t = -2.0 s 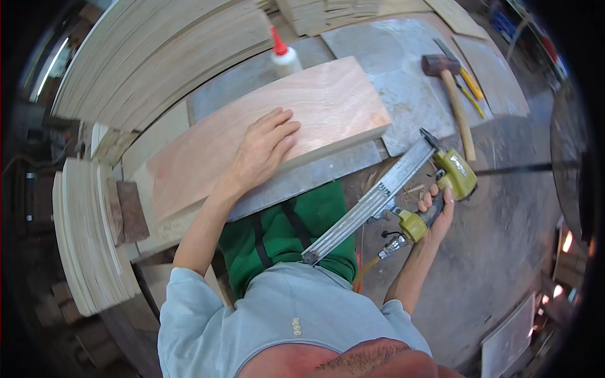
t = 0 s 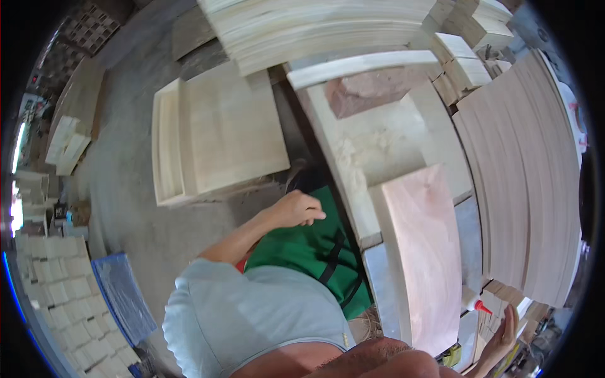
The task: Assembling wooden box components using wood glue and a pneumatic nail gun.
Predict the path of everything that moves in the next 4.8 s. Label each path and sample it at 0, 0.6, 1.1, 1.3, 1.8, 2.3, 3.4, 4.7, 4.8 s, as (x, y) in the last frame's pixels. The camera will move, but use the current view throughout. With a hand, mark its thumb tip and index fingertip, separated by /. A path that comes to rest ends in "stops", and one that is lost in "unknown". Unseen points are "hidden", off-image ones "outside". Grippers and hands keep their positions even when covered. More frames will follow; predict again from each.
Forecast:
small white cardboard nail box: hidden hidden outside outside outside (280, 13) (150, 116) (402, 290) (406, 289)
left hand: (319, 214)/(316, 215) (206, 118)/(209, 115) (197, 66)/(199, 64) (209, 38)/(211, 37) outside (290, 29)/(290, 23) (144, 132)/(150, 123) (393, 287)/(405, 269) (397, 287)/(408, 269)
right hand: (507, 320)/(511, 308) outside outside outside outside outside outside (417, 295)/(421, 277) (420, 294)/(423, 278)

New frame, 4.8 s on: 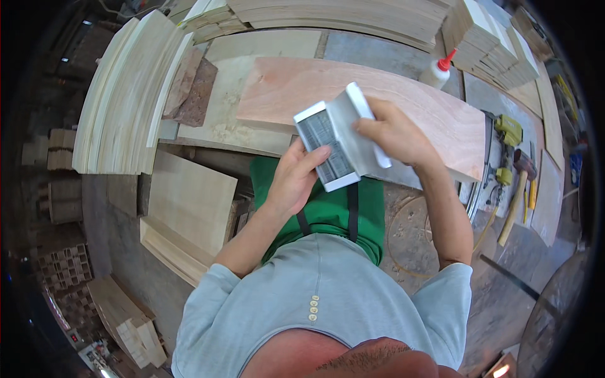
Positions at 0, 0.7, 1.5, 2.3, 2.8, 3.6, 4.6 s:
green pneumatic nail gun: (500, 155) (500, 155) (500, 155) (500, 155) (503, 151) (473, 169) (429, 155)
small white cardboard nail box: (337, 140) (339, 109) (286, 46) stops
silver strip of nails: hidden hidden hidden hidden hidden (372, 115) (399, 131)
left hand: (326, 148)/(327, 127) (326, 102)/(331, 97) (275, 48)/(275, 50) (268, 48)/(271, 43) (267, 41)/(261, 38) (364, 115)/(368, 109) (405, 126)/(395, 114)
right hand: (355, 127)/(346, 116) (367, 96)/(360, 68) (301, 24)/(292, 22) (511, 197)/(515, 197) (503, 158)/(506, 163) (496, 188)/(489, 177) (442, 163)/(437, 153)

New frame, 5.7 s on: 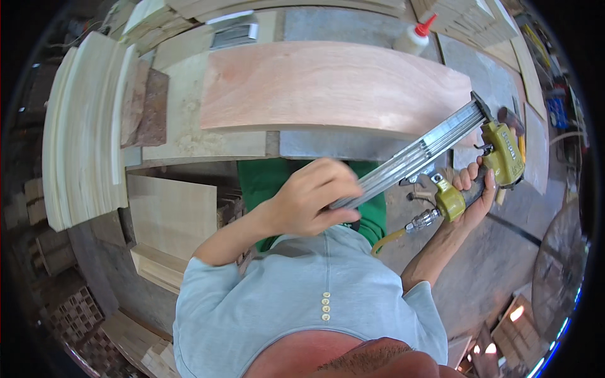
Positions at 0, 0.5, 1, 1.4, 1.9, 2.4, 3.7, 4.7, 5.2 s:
green pneumatic nail gun: (465, 165) (453, 170) (472, 173) (473, 178) (524, 158) (508, 144) (498, 154) (238, 61) (239, 60)
left hand: (357, 218)/(359, 194) (362, 231)/(373, 178) (411, 203)/(424, 138) (425, 188)/(434, 138) (421, 141)/(437, 109) (421, 141)/(438, 111) (354, 117)/(351, 78) (223, 113)/(215, 94) (223, 113)/(214, 93)
right hand: (490, 174)/(478, 158) (479, 184)/(469, 168) (487, 192)/(477, 174) (484, 195)/(474, 179) (532, 145)/(525, 148) (513, 130)/(509, 136) (509, 142)/(506, 144) (209, 64)/(231, 56) (209, 64)/(230, 58)

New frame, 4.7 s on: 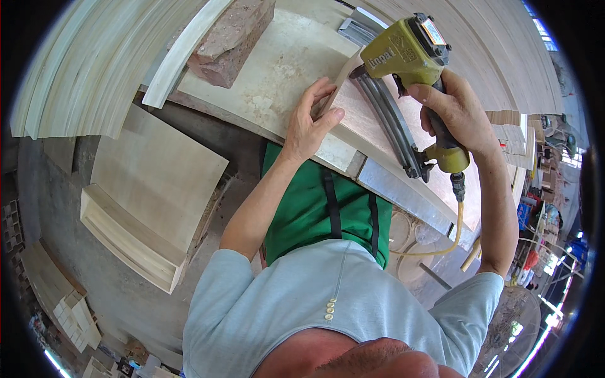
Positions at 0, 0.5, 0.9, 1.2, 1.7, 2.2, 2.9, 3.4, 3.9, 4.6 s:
green pneumatic nail gun: (411, 94) (414, 95) (470, 151) (500, 231) (480, 213) (477, 219) stops
long wooden box with plywood bottom: (416, 151) (416, 151) (416, 151) (416, 151) (416, 151) (417, 150) (411, 174) (373, 183) (318, 196) (187, 216)
left hand: (341, 112)/(324, 79) (342, 112)/(323, 78) (338, 105)/(327, 77) (328, 94)/(325, 66) (322, 78)/(316, 61) (312, 80)/(305, 65) (226, 89)/(226, 68) (264, 131)/(273, 120) (164, 226)/(167, 210) (188, 250)/(179, 243)
right hand: (413, 87)/(416, 89) (413, 86)/(415, 91) (478, 144)/(472, 146) (508, 229)/(501, 233) (472, 218)/(480, 218) (474, 207)/(468, 200) (476, 248)/(476, 235) (464, 237)/(455, 219) (464, 203)/(455, 189) (277, 213)/(279, 177)

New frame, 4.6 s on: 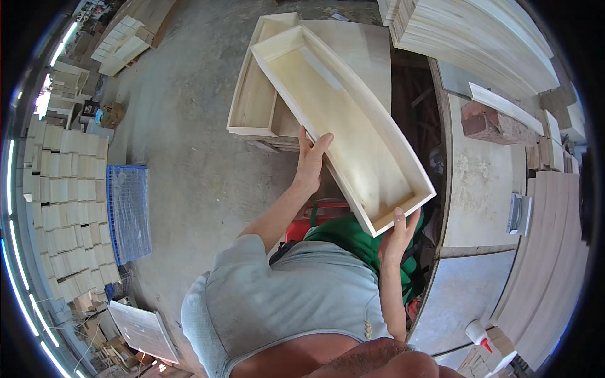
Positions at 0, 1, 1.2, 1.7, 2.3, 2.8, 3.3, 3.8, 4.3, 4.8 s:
long wooden box with plywood bottom: (345, 128) (270, 94) (251, 77) (250, 71) (251, 71) (245, 83) (248, 85) (250, 82) (270, 53) (270, 53)
left hand: (328, 136)/(310, 125) (246, 113)/(244, 110) (223, 93)/(223, 88) (222, 81)/(222, 76) (224, 81)/(223, 76) (224, 78)/(223, 73) (225, 80)/(224, 75) (228, 79)/(225, 73) (299, 112)/(303, 106) (462, 185)/(474, 170)
right hand: (399, 210)/(416, 200) (342, 168)/(348, 154) (367, 184)/(370, 174) (386, 205)/(387, 199) stops

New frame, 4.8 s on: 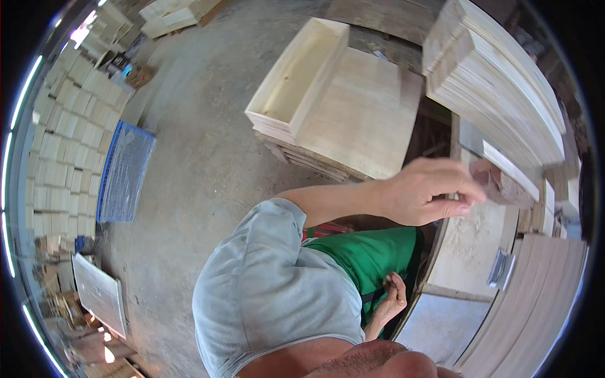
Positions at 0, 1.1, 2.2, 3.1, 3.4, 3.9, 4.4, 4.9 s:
pair of small wooden boards: hidden hidden hidden outside outside outside (437, 348) (432, 341)
left hand: (464, 211)/(475, 201) (454, 300)/(460, 296) (484, 255)/(492, 249) (468, 253)/(477, 251) (469, 251)/(478, 249) (462, 285)/(478, 275) (421, 360)/(465, 340) (412, 345)/(453, 338)
right hand: (396, 282)/(393, 275) (426, 371)/outside (404, 356)/(410, 358) outside outside outside (406, 347)/(426, 345) (401, 340)/(424, 344)

